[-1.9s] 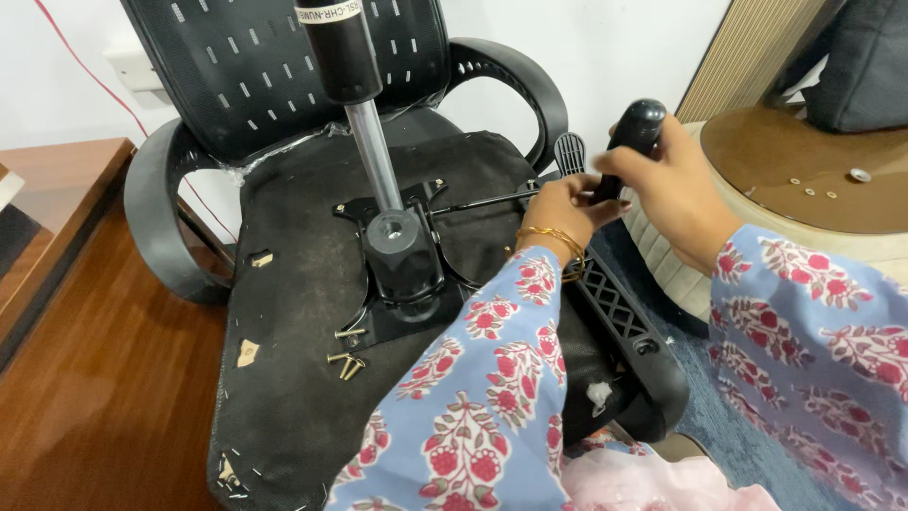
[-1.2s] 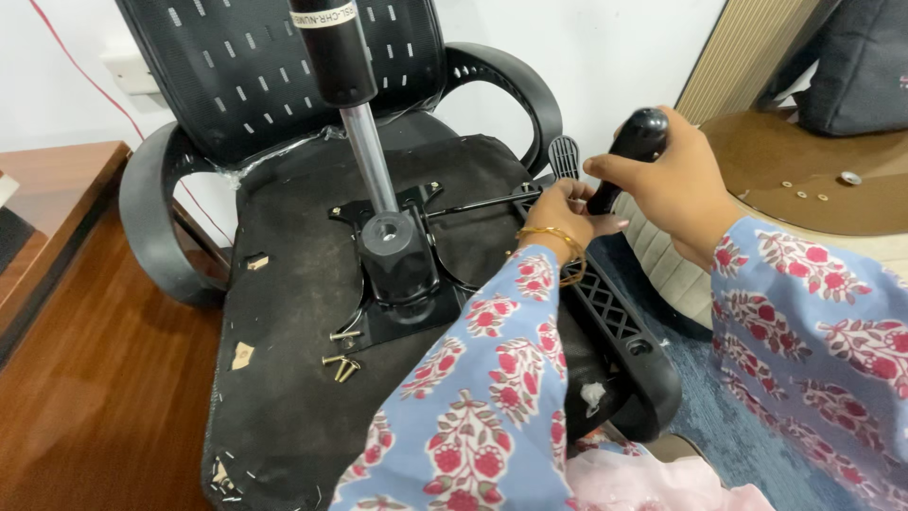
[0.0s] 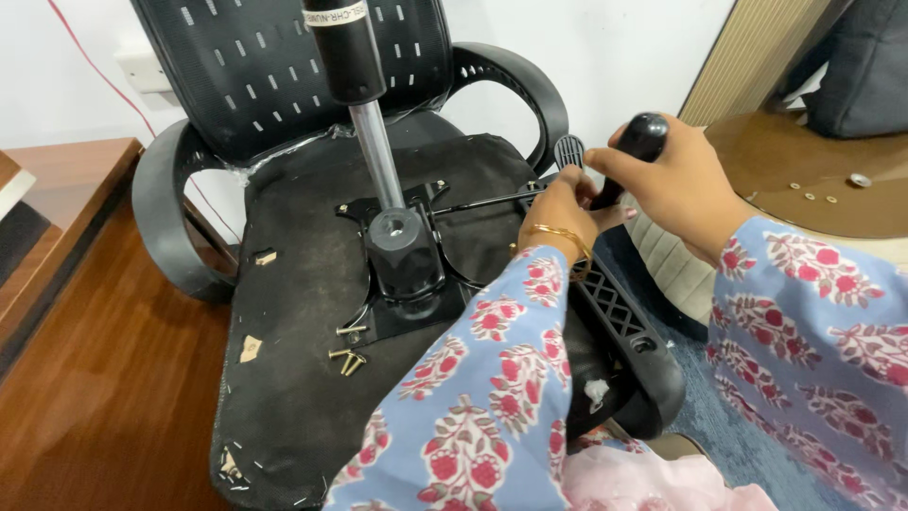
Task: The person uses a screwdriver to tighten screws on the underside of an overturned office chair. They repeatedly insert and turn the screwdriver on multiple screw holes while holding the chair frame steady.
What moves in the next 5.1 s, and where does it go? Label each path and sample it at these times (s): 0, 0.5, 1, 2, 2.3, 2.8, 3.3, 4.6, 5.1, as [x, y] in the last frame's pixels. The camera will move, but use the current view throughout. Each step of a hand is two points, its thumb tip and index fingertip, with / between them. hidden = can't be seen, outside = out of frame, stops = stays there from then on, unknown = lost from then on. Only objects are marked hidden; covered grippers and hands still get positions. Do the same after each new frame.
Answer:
black-handled screwdriver: [611, 187] [603, 193] [614, 181] [522, 274] [514, 286] stops
left hand: [627, 220]/[588, 200] [618, 227]/[590, 207] [610, 224]/[595, 193] [534, 293]/[516, 287] [523, 299]/[505, 292] stops
right hand: [597, 162]/[615, 157] [591, 165]/[604, 153] [621, 162]/[625, 124] [583, 262]/[588, 254] [575, 263]/[584, 260] [568, 259]/[577, 245] [573, 260]/[585, 244] [569, 257]/[571, 242] [566, 258]/[571, 241]

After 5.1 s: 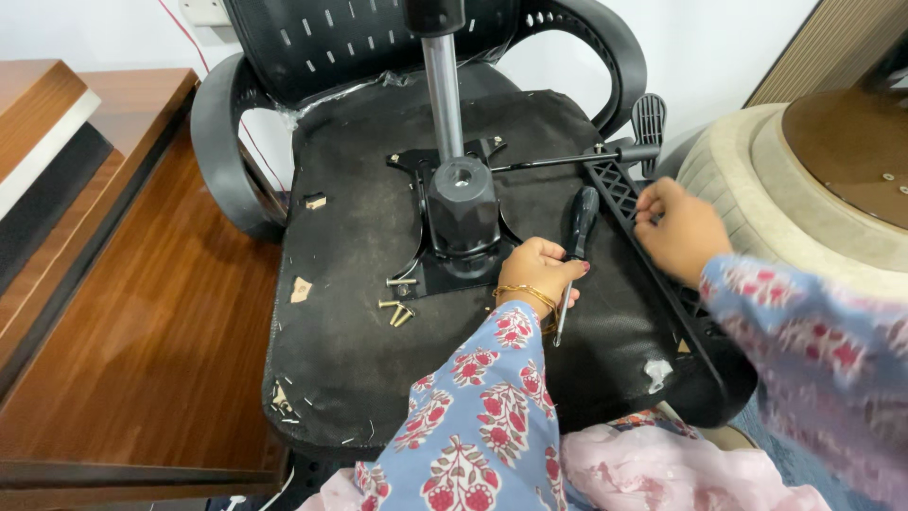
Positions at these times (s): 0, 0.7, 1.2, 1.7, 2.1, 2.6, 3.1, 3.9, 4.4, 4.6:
black-handled screwdriver: [577, 248] [577, 249] [579, 237] [573, 240] [575, 230] [597, 236] [607, 239] [782, 133] [754, 142] [749, 146]
left hand: [586, 266]/[565, 256] [587, 263]/[565, 255] [586, 252]/[566, 245] [573, 248]/[569, 254] [572, 239]/[572, 247] [593, 253]/[592, 244] [604, 270]/[593, 254] [663, 235]/[641, 212] stops
right hand: [638, 224]/[645, 207] [624, 244]/[644, 224] [626, 236]/[646, 218] [627, 239]/[649, 229] [610, 228]/[625, 227] [594, 238]/[612, 245] [606, 235]/[620, 257] [780, 127]/[794, 112] [760, 133]/[772, 128] [758, 128]/[766, 126]

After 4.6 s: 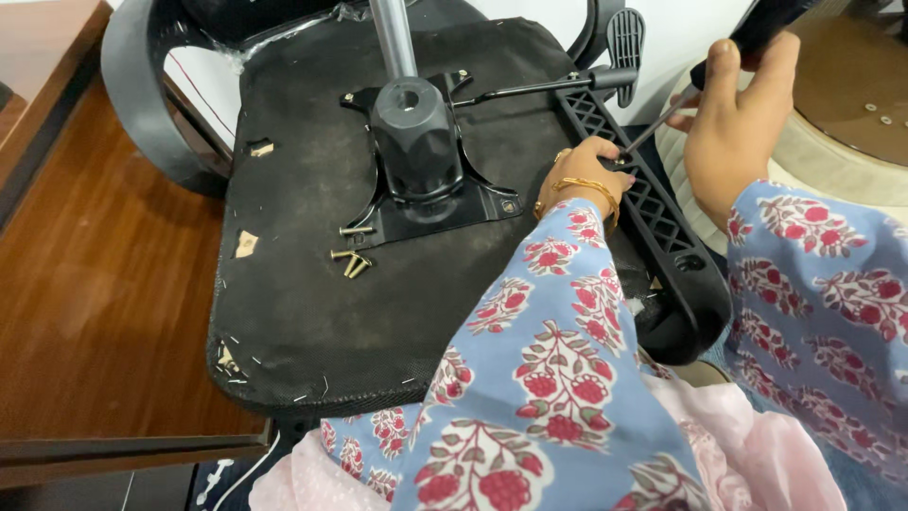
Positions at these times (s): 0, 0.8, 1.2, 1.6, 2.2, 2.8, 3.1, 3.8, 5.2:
right hand: [722, 43]/[733, 41] [683, 36]/[698, 22] [693, 59]/[735, 12] [680, 54]/[697, 38] [684, 47]/[713, 42] [682, 38]/[706, 29] [689, 57]/[742, 16] [701, 50]/outside [704, 48]/[735, 6]

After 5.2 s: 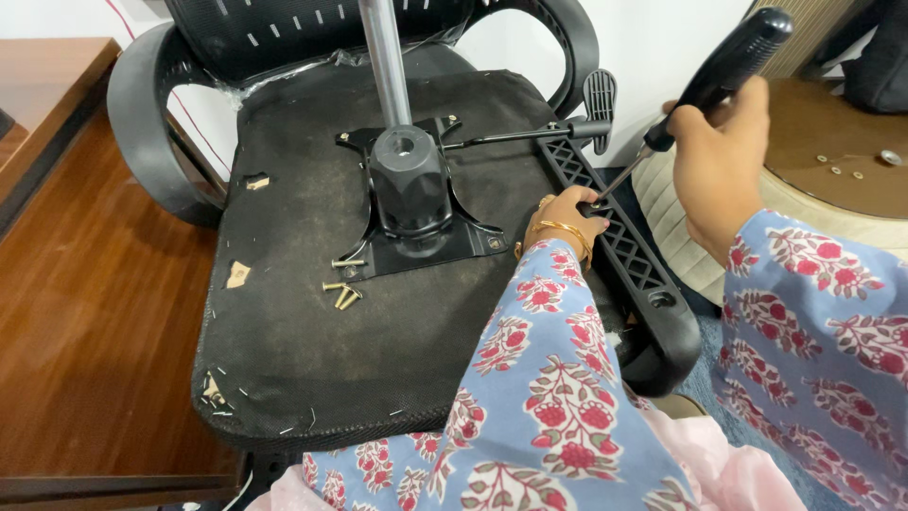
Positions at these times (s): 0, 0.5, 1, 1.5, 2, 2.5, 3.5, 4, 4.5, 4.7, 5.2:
black-handled screwdriver: [677, 122] [689, 137] [694, 138] [690, 150] [691, 138] [689, 134] [674, 140] [584, 211] [544, 219] [549, 223] [553, 219]
left hand: [605, 225]/[592, 201] [604, 223]/[591, 198] [600, 223]/[587, 199] [598, 224]/[585, 198] [599, 222]/[585, 198] [599, 223]/[586, 200] [590, 200]/[575, 186] [562, 175]/[563, 203] [541, 181]/[557, 203] [549, 184]/[561, 203] [556, 186]/[565, 202]
right hand: [679, 109]/[705, 76] [679, 125]/[697, 106] [690, 120]/[731, 94] [678, 137]/[730, 110] [693, 134]/[743, 99] [686, 124]/[740, 100] [672, 141]/[702, 110] [584, 240]/[599, 200] [604, 214]/[615, 200] [601, 212]/[611, 200] [600, 199]/[614, 205]

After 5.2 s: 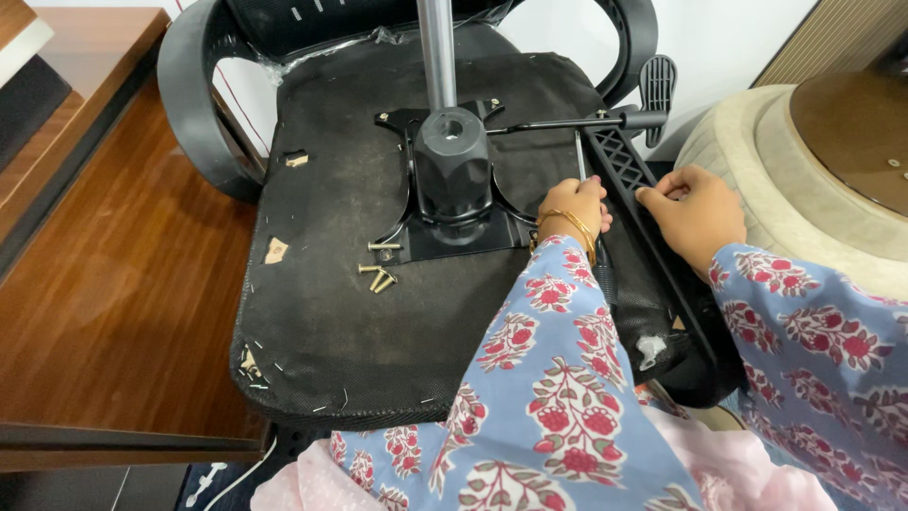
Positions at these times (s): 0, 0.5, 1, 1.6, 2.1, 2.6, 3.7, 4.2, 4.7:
right hand: [643, 191]/[658, 199] [640, 193]/[653, 200] [630, 196]/[641, 196] stops

